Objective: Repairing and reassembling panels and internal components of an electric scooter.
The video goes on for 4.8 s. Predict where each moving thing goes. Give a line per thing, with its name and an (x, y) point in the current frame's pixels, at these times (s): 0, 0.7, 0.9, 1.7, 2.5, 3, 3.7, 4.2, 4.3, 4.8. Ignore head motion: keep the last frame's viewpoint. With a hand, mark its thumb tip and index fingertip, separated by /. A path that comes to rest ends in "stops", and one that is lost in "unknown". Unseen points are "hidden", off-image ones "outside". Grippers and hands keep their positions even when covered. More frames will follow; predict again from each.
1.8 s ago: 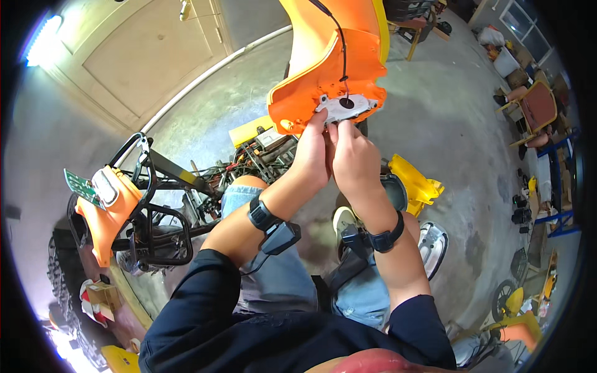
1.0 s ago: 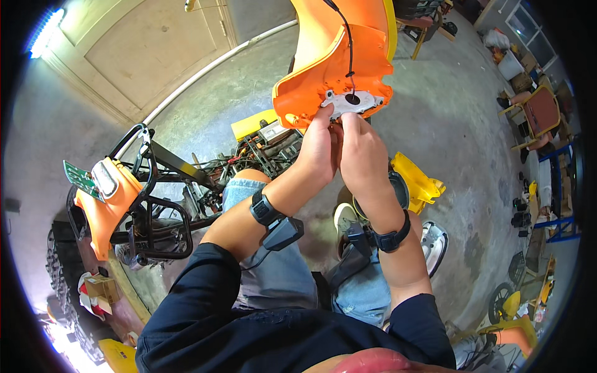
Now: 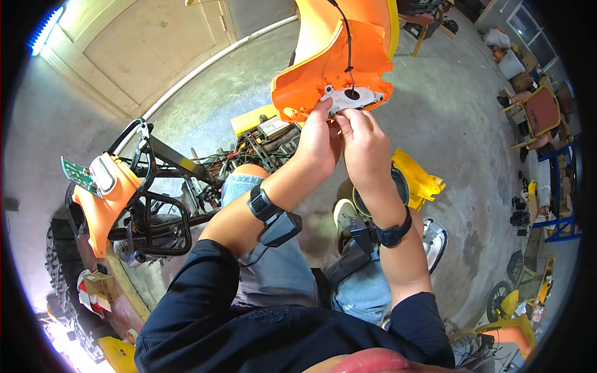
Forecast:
orange scooter panel with light unit: (333, 73) (334, 73) (335, 73) (334, 73) (334, 73) (346, 70) (341, 75) (317, 79) (307, 81) (308, 80)
small screwdriver: hidden hidden hidden hidden hidden hidden hidden (374, 110) (381, 135) (376, 129)
left hand: (326, 98)/(343, 97) (328, 98)/(346, 98) (329, 98)/(347, 101) (328, 96)/(344, 101) (322, 97)/(344, 101) (326, 99)/(344, 101) (333, 99)/(354, 106) (338, 97)/(349, 102) (329, 92)/(341, 95) (332, 89)/(353, 91)
right hand: (342, 120)/(344, 114) (338, 115)/(350, 125) (337, 117)/(350, 126) (339, 121)/(348, 121) (336, 124)/(341, 117) (413, 103)/(394, 111) (396, 100)/(386, 110) (387, 98)/(368, 113) (387, 108)/(371, 114) (386, 109)/(375, 100)

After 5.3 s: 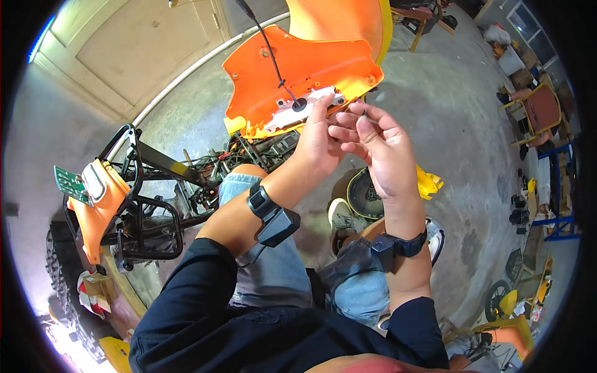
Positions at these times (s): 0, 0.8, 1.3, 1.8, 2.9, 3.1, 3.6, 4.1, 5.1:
small screwdriver: (358, 125) (349, 115) (347, 115) (350, 115) (345, 110) hidden hidden hidden (349, 112)
left hand: (327, 96)/(351, 104) (328, 95)/(345, 94) (328, 95)/(344, 95) (335, 98)/(354, 102) (329, 102)/(348, 106) (332, 101)/(352, 109) stops
right hand: (364, 117)/(352, 109) (353, 120)/(357, 130) (349, 122)/(354, 134) (354, 122)/(358, 133) (348, 119)/(354, 110) (348, 116)/(354, 105) (350, 120)/(360, 100) (346, 121)/(355, 100) (349, 117)/(364, 93)

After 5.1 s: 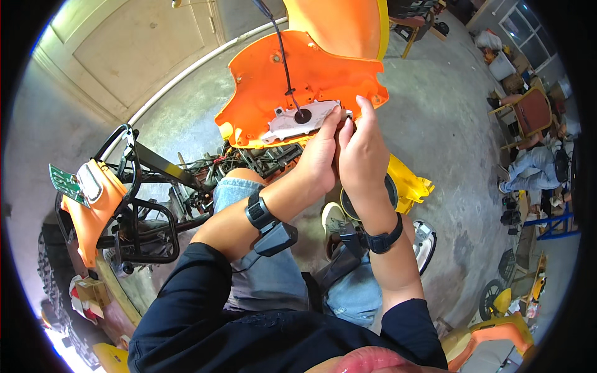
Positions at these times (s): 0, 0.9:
right hand: (348, 121)/(363, 98) (343, 123)/(358, 112)

